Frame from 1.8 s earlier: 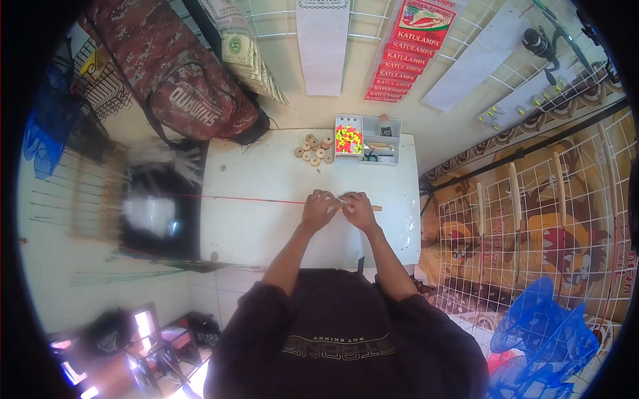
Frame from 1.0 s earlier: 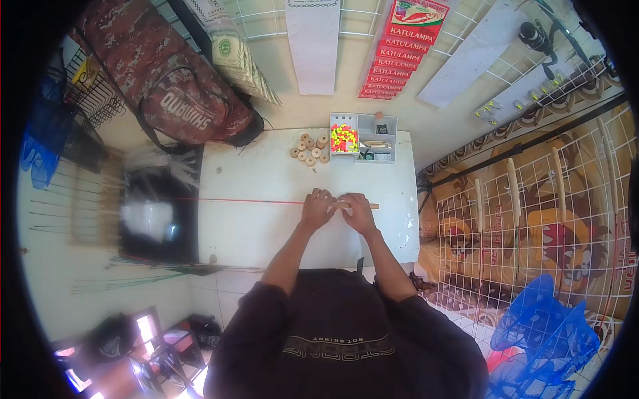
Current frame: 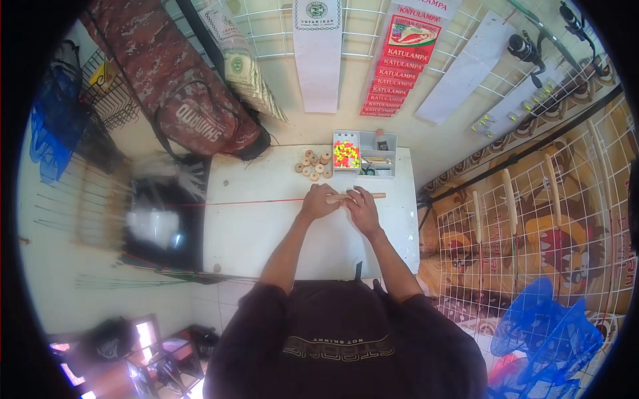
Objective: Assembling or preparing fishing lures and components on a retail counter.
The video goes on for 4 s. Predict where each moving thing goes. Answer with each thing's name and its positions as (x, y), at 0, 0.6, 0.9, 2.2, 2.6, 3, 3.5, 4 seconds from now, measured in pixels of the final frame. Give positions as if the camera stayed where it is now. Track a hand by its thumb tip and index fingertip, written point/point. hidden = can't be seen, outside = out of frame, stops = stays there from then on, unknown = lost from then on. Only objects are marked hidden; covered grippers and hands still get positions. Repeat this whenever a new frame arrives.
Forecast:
red fishing rod with wooden handle and spool: (280, 200) (280, 194) (279, 195) (283, 214) stops
left hand: (339, 205)/(335, 196) (338, 195)/(335, 187) (337, 199)/(334, 189) (334, 220)/(334, 212) (330, 224)/(333, 218) (333, 221)/(335, 217) (333, 218)/(333, 210) (332, 210)/(329, 205)
right hand: (346, 206)/(345, 202) (349, 205)/(349, 201) (353, 203)/(353, 200) (340, 220)/(341, 215) (339, 223)/(341, 219) (339, 221)/(339, 217) (340, 218)/(341, 217) (342, 211)/(343, 209)

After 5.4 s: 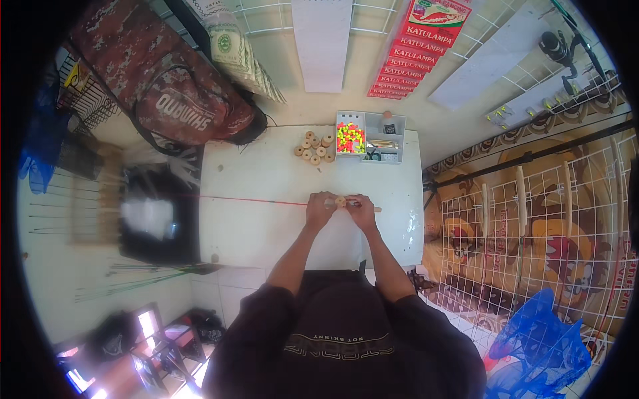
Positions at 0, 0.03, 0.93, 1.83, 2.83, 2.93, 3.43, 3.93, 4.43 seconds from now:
red fishing rod with wooden handle and spool: (282, 202) (282, 203) (279, 202) (273, 202) (259, 204) (258, 204) (246, 181) (257, 150) (303, 108)
left hand: (335, 208)/(333, 198) (335, 208)/(334, 198) (321, 212)/(322, 199) (315, 218)/(315, 209) (321, 215)/(319, 209) (320, 214)/(318, 208) (321, 213)/(321, 208) (327, 210)/(325, 201) (344, 192)/(343, 185)
right hand: (346, 205)/(345, 197) (346, 204)/(345, 197) (343, 215)/(342, 205) (334, 209)/(331, 203) (329, 214)/(327, 206) (328, 214)/(326, 205) (327, 215)/(325, 207) (335, 213)/(335, 204) (350, 204)/(354, 195)

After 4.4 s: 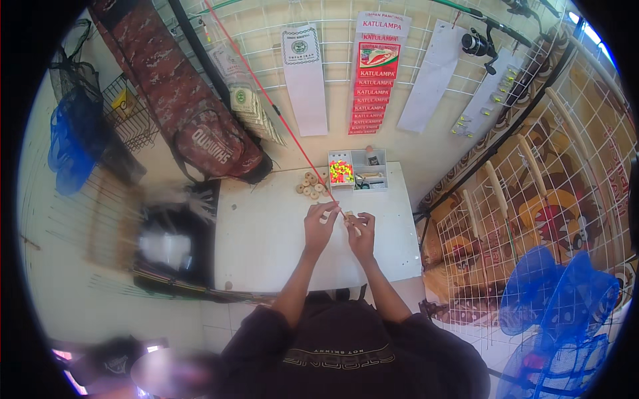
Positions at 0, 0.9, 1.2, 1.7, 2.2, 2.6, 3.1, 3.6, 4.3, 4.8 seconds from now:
red fishing rod with wooden handle and spool: (300, 148) (335, 125) (342, 119) (376, 118) (421, 113) (455, 131) (457, 133) (440, 141) (429, 146) (429, 151)
left hand: (337, 210)/(336, 205) (342, 200)/(343, 195) (343, 204)/(344, 198) (356, 188)/(356, 181) (409, 178)/(410, 169) (431, 179)/(431, 172) (430, 168)/(429, 154) (432, 160)/(432, 149) (420, 181)/(421, 175) (413, 187)/(413, 178)
right hand: (346, 225)/(348, 217) (346, 178)/(349, 166) (344, 179)/(345, 171) (363, 175)/(367, 169) (421, 162)/(425, 155) (452, 149)/(456, 140) (453, 151)/(454, 143) (433, 170)/(432, 166) (432, 174)/(433, 167) (430, 161)/(430, 155)

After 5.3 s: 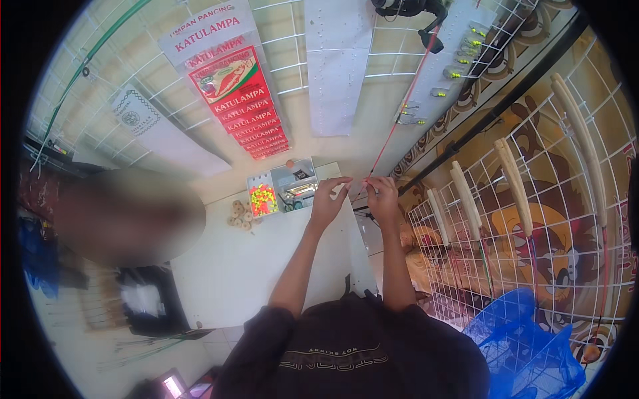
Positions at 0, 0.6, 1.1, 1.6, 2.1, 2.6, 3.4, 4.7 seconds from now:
red fishing rod with wooden handle and spool: (372, 170) (369, 166) (370, 169) (370, 170) (362, 163) (357, 155) (352, 157) (342, 152)
left hand: (350, 188)/(350, 179) (368, 180)/(368, 173) (363, 189)/(364, 182) (353, 183)/(353, 176) (355, 180)/(355, 170) (355, 181)/(352, 163) (348, 182)/(344, 164) (336, 179)/(333, 163)
right hand: (369, 184)/(366, 180) (366, 195)/(364, 188) (368, 179)/(368, 171) (367, 183)/(365, 178) (360, 177)/(360, 172) (356, 179)/(357, 165) (357, 178)/(359, 163) (344, 175)/(345, 153)

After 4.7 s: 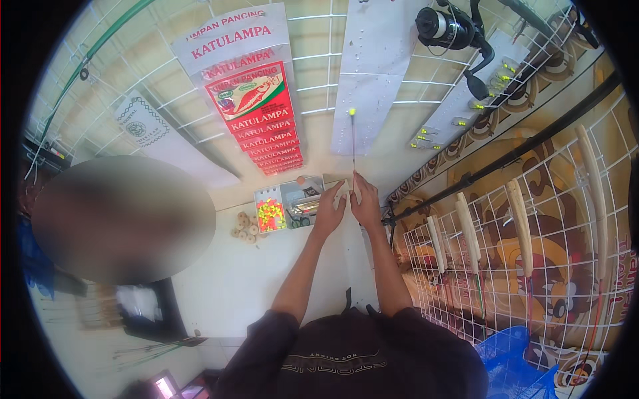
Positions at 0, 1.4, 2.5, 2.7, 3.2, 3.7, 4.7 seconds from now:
red fishing rod with wooden handle and spool: (353, 170) (351, 191) stops
left hand: (345, 197)/(343, 180) (313, 242)/(310, 228) (249, 295)/(249, 287) (246, 308)/(245, 300) (243, 358)/(238, 351) (186, 371)/(181, 366) (165, 347)/(154, 340)
right hand: (353, 194)/(357, 171) (333, 229)/(337, 208) (274, 295)/(271, 286) (264, 310)/(260, 301) (262, 358)/(256, 354) (200, 365)/(197, 362) (169, 346)/(163, 340)

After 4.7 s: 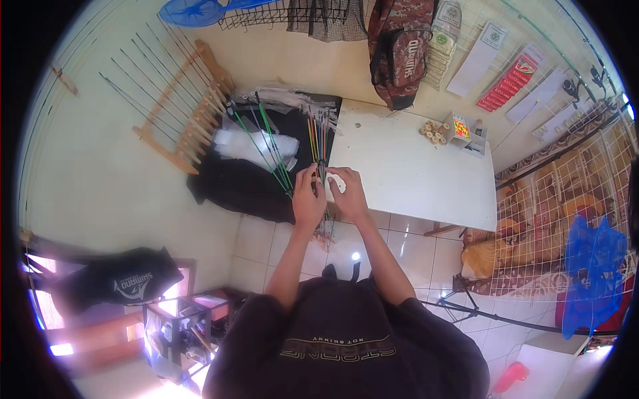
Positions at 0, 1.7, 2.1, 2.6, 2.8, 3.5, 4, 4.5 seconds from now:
thin green fishing rod blank: (321, 182) (330, 180) (350, 178) (358, 178) (372, 169) (414, 169) (455, 158) (475, 147)
left hand: (318, 183)/(315, 165) (327, 176)/(324, 171) (333, 189)/(334, 180) (351, 198)/(353, 191) (366, 185)/(367, 179) (393, 196)/(394, 187) (434, 194)/(435, 192) (473, 165)/(474, 161)
right hand: (332, 181)/(329, 170) (332, 185)/(330, 175) (348, 186)/(346, 177) (359, 183)/(359, 170) (374, 190)/(375, 174) (407, 190)/(405, 184) (455, 180)/(457, 167) (456, 189)/(454, 183)

